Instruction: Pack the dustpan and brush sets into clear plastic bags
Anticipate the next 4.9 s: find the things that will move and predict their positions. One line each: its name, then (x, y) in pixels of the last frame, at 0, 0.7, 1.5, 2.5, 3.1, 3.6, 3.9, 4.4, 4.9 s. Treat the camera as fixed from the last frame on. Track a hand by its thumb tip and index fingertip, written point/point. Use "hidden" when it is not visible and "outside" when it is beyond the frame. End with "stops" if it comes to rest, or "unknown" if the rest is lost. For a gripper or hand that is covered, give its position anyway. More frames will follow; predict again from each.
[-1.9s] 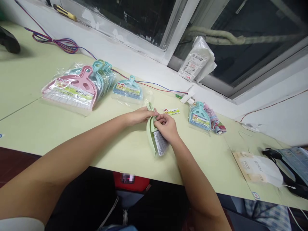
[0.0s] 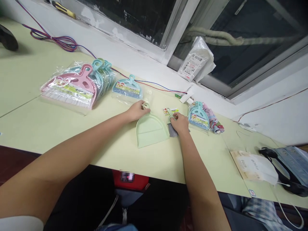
left hand: (151, 111)/(148, 107) (149, 98)/(149, 106) (237, 207)/(227, 186) unknown
right hand: (172, 118)/(173, 116) (169, 113)/(168, 114) (172, 113)/(170, 113) (173, 113)/(171, 113) (173, 113)/(171, 113) (172, 114)/(170, 114) (171, 117)/(170, 116) (173, 120)/(174, 119) (178, 116)/(179, 112)

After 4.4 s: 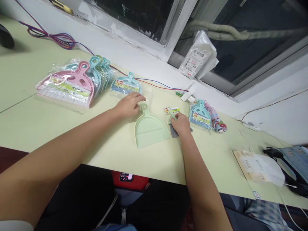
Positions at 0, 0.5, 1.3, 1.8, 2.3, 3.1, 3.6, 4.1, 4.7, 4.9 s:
light green dustpan: (151, 128) (152, 129) (154, 129) (157, 130) (157, 130) (157, 131) (158, 131) (158, 131) (158, 127) (158, 127)
green brush with grey bristles: (173, 125) (177, 121) (159, 128) (159, 129) (159, 129) (159, 130) (159, 131) (159, 130) (158, 127) (158, 126)
left hand: (139, 107)/(147, 102) (139, 113)/(151, 111) (141, 117)/(144, 113) (144, 121)/(147, 112) (152, 118)/(151, 116) (153, 116)/(151, 115) (151, 118)/(150, 115) (150, 118)/(149, 113) stops
right hand: (174, 118)/(175, 117) (179, 114)/(180, 110) (159, 123)/(156, 119) (157, 125)/(154, 120) (155, 124)/(152, 119) (155, 123)/(152, 118) (155, 124)/(151, 119) (154, 123)/(151, 119) (167, 113)/(165, 112) (169, 113)/(168, 114)

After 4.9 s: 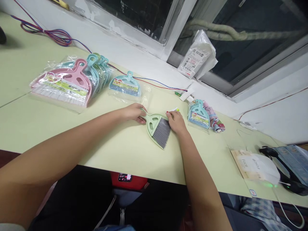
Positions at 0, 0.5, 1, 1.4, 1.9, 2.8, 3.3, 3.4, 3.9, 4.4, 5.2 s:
light green dustpan: (157, 127) (155, 126) (154, 124) (154, 124) (153, 121) stops
green brush with grey bristles: (158, 126) (155, 126) (154, 124) (154, 123) (153, 120) (153, 117) stops
colorful paper label: (175, 111) (177, 112) (177, 112) (178, 111) (166, 118) (158, 118) stops
left hand: (147, 118)/(148, 114) (144, 115)/(145, 111) (143, 114)/(144, 110) (144, 113)/(144, 109) (144, 112)/(143, 108) stops
right hand: (168, 113)/(167, 114) (170, 116)/(172, 116) (174, 116)/(173, 117) (184, 110)/(182, 105) (164, 115)/(159, 113) (157, 126)/(157, 117) (156, 127)/(156, 118) (155, 127)/(155, 118) (156, 122)/(156, 115) stops

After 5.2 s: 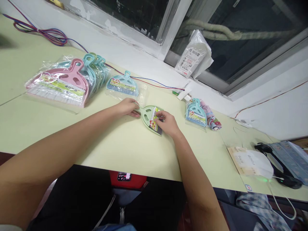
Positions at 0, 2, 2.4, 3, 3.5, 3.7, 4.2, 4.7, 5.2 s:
light green dustpan: (152, 118) (162, 110) (163, 109) (162, 109) (162, 110) (161, 111) (161, 111) (157, 110) (156, 110)
green brush with grey bristles: (151, 117) (162, 108) (163, 108) (162, 108) (161, 109) (161, 110) (160, 110) (157, 109) (156, 109)
colorful paper label: (154, 119) (165, 110) (166, 109) (164, 109) (164, 110) (163, 111) (163, 111) (158, 110) (159, 112)
clear plastic bag: (137, 96) (137, 96) (137, 97) (137, 99) (136, 100) (137, 101) (141, 101) (145, 102) (147, 104)
right hand: (156, 120)/(155, 115) (173, 112)/(171, 111) (174, 111)/(172, 110) (173, 110)/(172, 110) (172, 111)/(171, 112) (172, 111)/(172, 112) (171, 111)/(170, 112) (166, 110)/(166, 111) (164, 109)/(163, 111)

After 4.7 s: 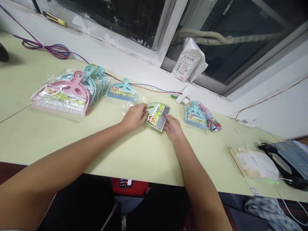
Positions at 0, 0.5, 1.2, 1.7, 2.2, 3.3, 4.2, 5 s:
light green dustpan: (156, 115) (155, 115) (153, 113) (151, 114) (149, 113) (150, 115) (152, 119) (153, 120)
green brush with grey bristles: (155, 114) (155, 114) (153, 113) (151, 113) (149, 112) (149, 114) (151, 117) (152, 119)
clear plastic bag: (143, 108) (145, 110) (147, 113) (145, 113) (146, 113) (150, 117) (151, 121) (152, 122)
left hand: (146, 113)/(148, 110) (153, 117)/(154, 115) (131, 99)/(132, 99) (132, 99)/(132, 101) (130, 99)/(130, 101) (130, 100)/(131, 102) (133, 101)/(134, 103) (135, 103)/(135, 105)

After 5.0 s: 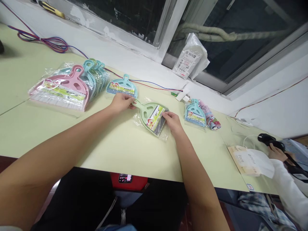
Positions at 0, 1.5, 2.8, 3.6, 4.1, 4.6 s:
light green dustpan: (153, 117) (152, 112) (153, 124) (181, 123) (198, 122) (197, 119)
green brush with grey bristles: (152, 116) (151, 110) (153, 123) (181, 123) (197, 122) (197, 119)
colorful paper label: (155, 117) (154, 112) (154, 127) (182, 125) (198, 124) (197, 122)
clear plastic bag: (152, 119) (151, 114) (151, 125) (181, 127) (197, 124) (196, 121)
left hand: (135, 99)/(135, 101) (132, 97)/(132, 99) (139, 104)/(137, 106) (144, 108)/(141, 110) stops
right hand: (161, 113)/(162, 115) (162, 111)/(161, 114) (134, 112)/(140, 108) (172, 109)/(177, 110) (198, 108)/(203, 112) (199, 102)/(203, 104)

